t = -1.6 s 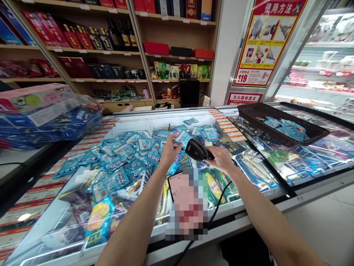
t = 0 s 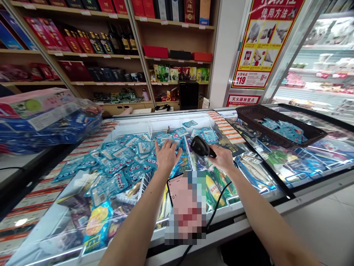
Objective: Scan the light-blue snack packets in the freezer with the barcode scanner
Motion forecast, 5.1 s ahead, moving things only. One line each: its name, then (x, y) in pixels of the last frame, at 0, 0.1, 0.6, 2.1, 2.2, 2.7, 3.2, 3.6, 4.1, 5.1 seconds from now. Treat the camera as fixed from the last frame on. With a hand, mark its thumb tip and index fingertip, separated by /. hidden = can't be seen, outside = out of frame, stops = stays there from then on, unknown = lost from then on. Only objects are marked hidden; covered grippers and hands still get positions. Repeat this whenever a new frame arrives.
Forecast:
black barcode scanner: (201, 147) (202, 146) (202, 145) (200, 147) (199, 147) (198, 149) (197, 150) (198, 151) (201, 132) (217, 121)
light-blue snack packet: hidden hidden hidden (186, 132) (184, 133) (180, 140) (180, 144) (179, 144) hidden hidden
left hand: (181, 149)/(180, 144) (182, 149)/(181, 143) (177, 137)/(177, 133) (185, 137)/(183, 130) (185, 136)/(182, 130) (181, 143)/(178, 139) (180, 146)/(178, 139) (178, 146)/(173, 135) (182, 152)/(184, 145) (210, 141)/(206, 133)
right hand: (209, 155)/(208, 147) (209, 154)/(208, 147) (209, 153)/(208, 145) (208, 154)/(206, 146) (208, 154)/(206, 146) (207, 156)/(204, 148) (207, 157)/(204, 149) (207, 157)/(204, 149) (207, 140)/(208, 133) (217, 128)/(218, 130)

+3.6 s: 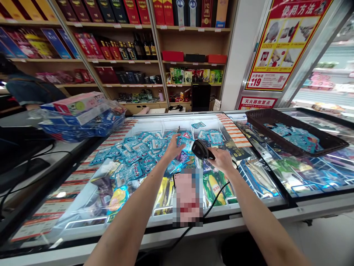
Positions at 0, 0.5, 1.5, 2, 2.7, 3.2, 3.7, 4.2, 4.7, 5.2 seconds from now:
black barcode scanner: (202, 151) (206, 134) (222, 125) (220, 125) (217, 130) (208, 135) (195, 149) stops
light-blue snack packet: (198, 125) (198, 125) (198, 125) (198, 124) (202, 132) (185, 130) (178, 141) (182, 142) stops
left hand: (184, 145)/(181, 135) (187, 150)/(190, 145) (214, 142)/(212, 135) (200, 128)/(197, 123) (203, 135)/(200, 131) (184, 130)/(184, 128) (173, 142)/(171, 137) (177, 143)/(176, 137) stops
right hand: (210, 157)/(208, 149) (211, 142)/(212, 135) (221, 131)/(223, 133) (219, 131)/(221, 133) (218, 137)/(221, 137) (212, 144)/(213, 139) (203, 155)/(200, 148) (202, 156)/(199, 148) stops

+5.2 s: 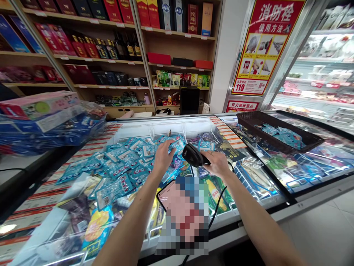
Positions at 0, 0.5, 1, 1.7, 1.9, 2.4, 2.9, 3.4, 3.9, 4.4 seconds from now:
black barcode scanner: (194, 155) (196, 154) (204, 147) (206, 146) (205, 147) (203, 148) (203, 149) (198, 157) (195, 161) (195, 161)
light-blue snack packet: hidden hidden (191, 149) (191, 149) (191, 149) (189, 149) (187, 147) (181, 145) stops
left hand: (175, 149)/(175, 143) (174, 148)/(174, 141) (183, 157)/(187, 150) (177, 153)/(177, 150) (180, 152)/(180, 146) (186, 155)/(189, 148) (182, 149)/(180, 142) (175, 149)/(173, 147) stops
right hand: (203, 162)/(200, 153) (205, 161)/(203, 152) (211, 156)/(211, 148) (212, 155)/(212, 148) (211, 156)/(211, 148) (209, 156)/(209, 149) (209, 157)/(209, 149) (206, 162)/(203, 154) (204, 166)/(201, 158) (203, 167)/(201, 158)

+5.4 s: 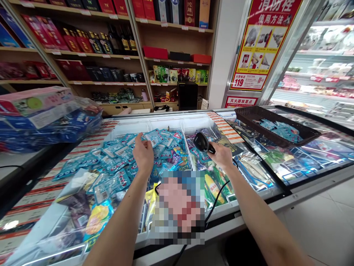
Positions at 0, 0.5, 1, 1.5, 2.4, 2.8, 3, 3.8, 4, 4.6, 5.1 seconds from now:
black barcode scanner: (203, 143) (206, 140) (211, 137) (212, 135) (194, 149) (194, 150) (193, 151) (192, 153) (191, 153) (207, 139) (208, 138)
light-blue snack packet: (201, 155) (201, 155) (201, 155) (199, 145) (176, 140) (181, 141) (177, 140) (177, 140) (176, 140) (166, 138) hidden
left hand: (151, 142)/(143, 133) (173, 152)/(173, 146) (187, 148)/(185, 143) (200, 149)/(193, 142) (178, 146)/(174, 141) (183, 146)/(181, 142) (178, 144)/(175, 140) (176, 146)/(174, 145) (176, 146)/(174, 144) (166, 142)/(163, 130) (170, 149)/(177, 144)
right hand: (209, 151)/(209, 144) (212, 150)/(213, 142) (216, 146)/(218, 139) (217, 145)/(219, 139) (203, 156)/(200, 148) (202, 156)/(200, 148) (202, 157)/(199, 149) (200, 159)/(198, 151) (200, 159)/(198, 151) (212, 148)/(214, 141) (213, 147)/(215, 141)

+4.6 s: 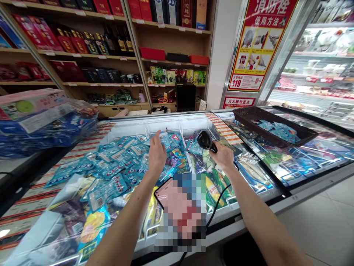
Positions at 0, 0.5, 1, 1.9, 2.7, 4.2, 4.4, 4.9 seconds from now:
black barcode scanner: (206, 141) (207, 140) (206, 141) (196, 149) (192, 155) (202, 144) (204, 142) (210, 138)
light-blue snack packet: (195, 147) (195, 147) (194, 145) hidden (176, 144) (165, 137) (161, 137) (164, 138)
left hand: (165, 145)/(161, 133) (169, 152)/(176, 146) (188, 149)/(190, 141) unknown
right hand: (212, 150)/(213, 143) (213, 149)/(214, 143) (211, 150)/(212, 143) (204, 156)/(202, 148) (201, 161)/(198, 153) (208, 153)/(208, 145) (211, 151)/(211, 143) (214, 147)/(217, 140)

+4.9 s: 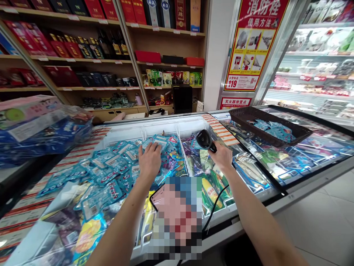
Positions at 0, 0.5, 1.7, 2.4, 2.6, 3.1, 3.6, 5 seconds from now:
black barcode scanner: (205, 140) (209, 137) (199, 144) (187, 156) (186, 158) (186, 157) (188, 155) (202, 156)
light-blue snack packet: (199, 144) (199, 144) (187, 146) (170, 148) (170, 150) (170, 149) (168, 148) hidden
left hand: (161, 152)/(165, 146) (183, 149)/(185, 143) (186, 153)/(184, 142) (166, 153)/(164, 145) (168, 153)/(167, 146) (168, 154)/(167, 146) (166, 153)/(165, 144) (147, 188)/(141, 171)
right hand: (210, 149)/(212, 142) (214, 147)/(216, 141) (205, 153)/(206, 146) (196, 163)/(193, 154) (195, 164)/(192, 156) (195, 164)/(192, 155) (197, 162)/(194, 154) (183, 172)/(174, 164)

